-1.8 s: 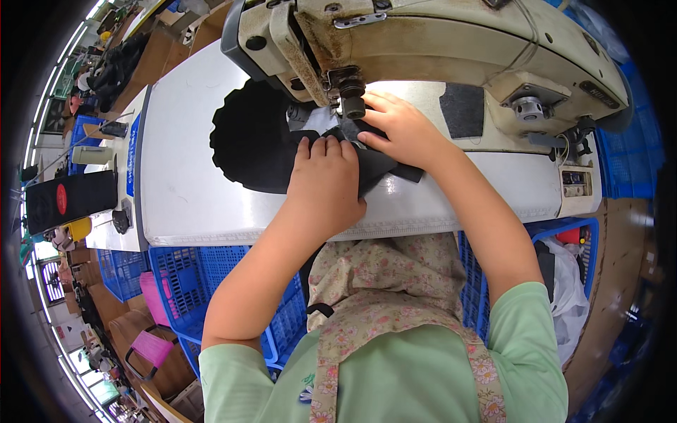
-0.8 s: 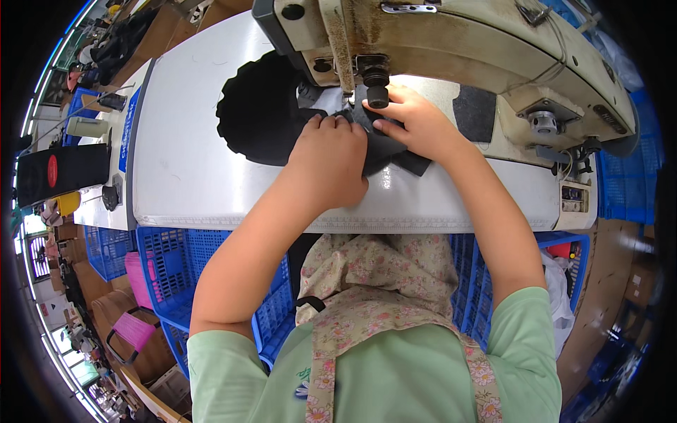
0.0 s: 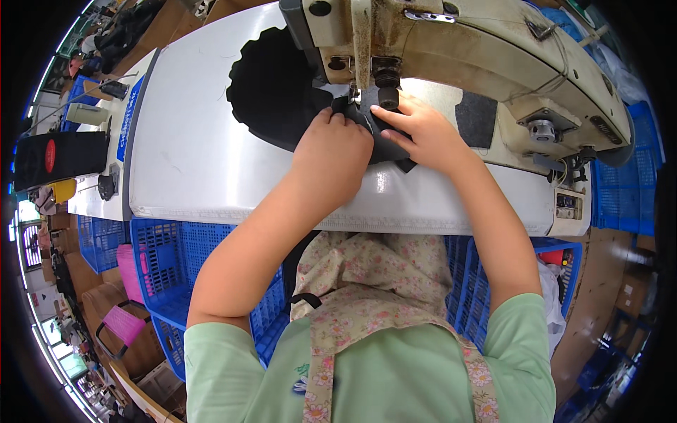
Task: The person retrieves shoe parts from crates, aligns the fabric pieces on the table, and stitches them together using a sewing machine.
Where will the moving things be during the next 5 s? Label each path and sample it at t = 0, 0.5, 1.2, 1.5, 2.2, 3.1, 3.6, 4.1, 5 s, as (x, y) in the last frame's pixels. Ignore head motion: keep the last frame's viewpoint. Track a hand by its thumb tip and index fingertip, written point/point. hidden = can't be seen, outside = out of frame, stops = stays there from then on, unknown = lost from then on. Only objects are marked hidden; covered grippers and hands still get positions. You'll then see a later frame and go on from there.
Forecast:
black fabric shoe upper: (290, 99) (290, 90) (288, 88) (289, 85) (291, 96) (293, 98) (294, 87) (296, 81) (287, 86)
left hand: (344, 157)/(350, 139) (338, 144)/(347, 133) (339, 140)/(346, 132) (341, 141)/(348, 133) (342, 152)/(353, 117) (334, 153)/(352, 119) (318, 143)/(346, 115) (313, 140)/(343, 113) (323, 134)/(343, 103)
right hand: (386, 135)/(378, 114) (383, 122)/(377, 105) (385, 115)/(371, 97) (384, 117)/(371, 96) (416, 133)/(390, 113) (395, 143)/(379, 129) (384, 151)/(370, 133) (377, 150)/(365, 130) (387, 131)/(369, 111)

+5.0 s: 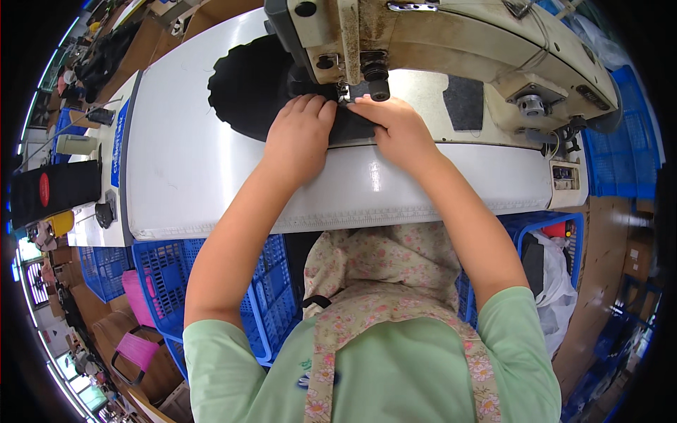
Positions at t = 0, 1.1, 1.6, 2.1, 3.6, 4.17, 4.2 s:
black fabric shoe upper: (273, 91) (278, 97) (275, 96) (275, 108) (274, 121) (267, 104) (268, 104)
left hand: (314, 136)/(331, 102) (321, 142)/(335, 120) (325, 135)/(336, 113) (334, 133)/(341, 110) (344, 140)/(342, 111) (317, 141)/(333, 112) (316, 141)/(334, 112)
right hand: (377, 124)/(357, 107) (374, 123)/(355, 116) (377, 115)/(355, 109) (388, 109)/(360, 101) (383, 99)/(365, 98) (378, 123)/(370, 114) (377, 123)/(370, 115)

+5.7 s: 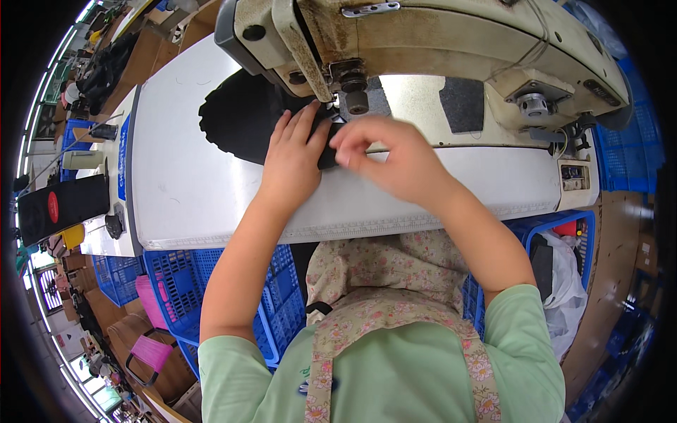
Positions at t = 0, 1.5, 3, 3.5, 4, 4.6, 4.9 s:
black fabric shoe upper: (260, 116) (263, 104) (259, 78) (245, 97) (236, 96) (248, 109) (257, 120)
left hand: (311, 151)/(325, 120) (295, 150)/(324, 119) (281, 129)/(311, 100) (309, 153)/(311, 123) (298, 160)/(308, 109) (325, 142)/(323, 141) (331, 158)/(333, 142)
right hand: (346, 160)/(345, 155) (376, 127)/(357, 121) (368, 121)/(348, 110) (368, 125)/(347, 109) (354, 140)/(336, 133) (364, 143)/(348, 136) (361, 148)/(348, 140)

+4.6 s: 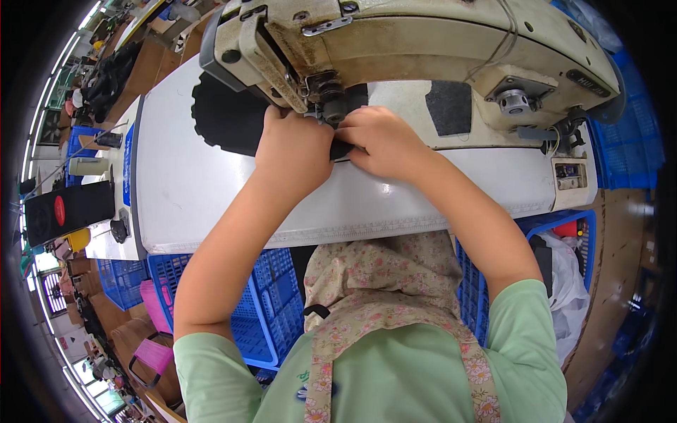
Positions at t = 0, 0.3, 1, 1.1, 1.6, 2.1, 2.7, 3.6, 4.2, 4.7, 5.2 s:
black fabric shoe upper: (243, 118) (252, 129) (249, 129) (242, 124) (255, 133) (253, 131) (252, 121) (245, 110) (249, 118) (251, 114) (277, 103)
left hand: (316, 149)/(315, 147) (322, 164)/(324, 148) (320, 166)/(322, 137) (311, 161)/(313, 128) (311, 180)/(313, 145) (302, 172)/(312, 145) (298, 163)/(308, 139) (294, 146)/(303, 122) (320, 143)/(319, 135) (324, 144)/(323, 128) (317, 149)/(314, 147)
right hand: (354, 149)/(338, 142) (351, 154)/(339, 147) (353, 151)/(339, 143) (353, 150)/(337, 143) (356, 151)/(341, 143) (361, 145)/(336, 137) (358, 141)/(334, 134) (353, 129)/(335, 124) (359, 132)/(334, 121) (361, 116)/(340, 113) (370, 117)/(363, 103)

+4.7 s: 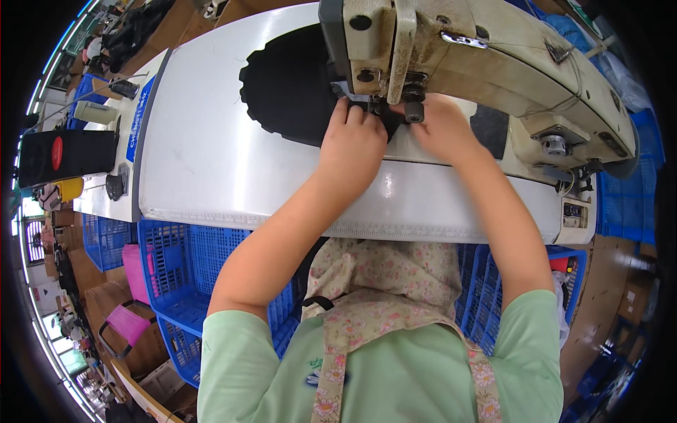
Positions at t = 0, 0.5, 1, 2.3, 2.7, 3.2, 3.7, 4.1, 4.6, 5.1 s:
black fabric shoe upper: (303, 91) (330, 87) (392, 115) (399, 121) (400, 121) (398, 119) (399, 118) (397, 117) (395, 108) (427, 96)
left hand: (370, 139)/(371, 123) (362, 142)/(357, 139) (351, 135)/(359, 117) (347, 137)/(362, 120) (343, 134)/(361, 119) (344, 136)/(364, 119) (346, 137)/(357, 118) (345, 131)/(359, 114) (344, 118)/(360, 101) (342, 108)/(356, 93)
right hand: (411, 121)/(392, 113) (414, 123)/(411, 109) (405, 143)/(397, 124) (407, 153)/(397, 135) (406, 151)/(396, 135) (408, 147)/(396, 131) (406, 146)/(395, 133) (403, 143)/(393, 128) (403, 134)/(392, 117) (402, 127)/(391, 112)

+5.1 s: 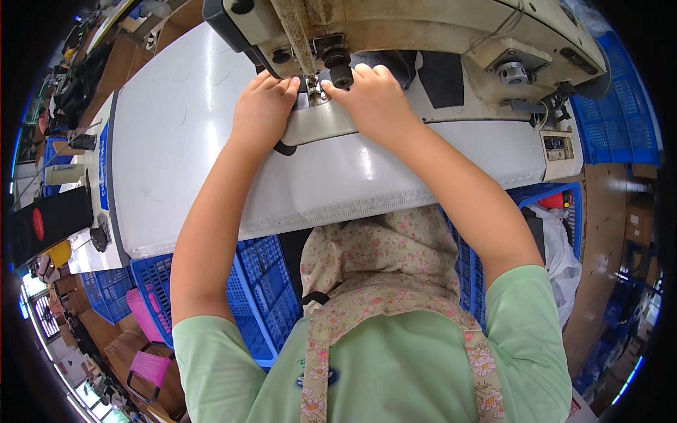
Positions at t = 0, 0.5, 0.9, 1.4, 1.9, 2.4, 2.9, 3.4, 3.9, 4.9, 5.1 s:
black fabric shoe upper: (366, 61) (366, 60) (369, 60) (367, 58) (352, 76) (356, 76) (360, 74) (334, 66) (187, 90) (179, 119) (178, 118)
small black thread snips: (555, 143) (555, 143) (555, 143) (555, 143) (555, 143) (555, 143) (555, 143) (552, 145) (550, 147) (271, 106) (266, 107)
gray sewing machine handwheel: (599, 82) (599, 82) (599, 82) (599, 82) (599, 71) (583, 67) (592, 70) (600, 77) stops
left hand: (283, 98)/(294, 79) (289, 93)/(292, 80) (286, 96)/(295, 80) (287, 92)/(291, 80) (281, 101)/(285, 90) (285, 99)/(288, 90) (288, 93)/(290, 82) (282, 84)/(285, 67) (248, 124)/(244, 123) (234, 141)/(232, 132) (234, 141)/(236, 137)

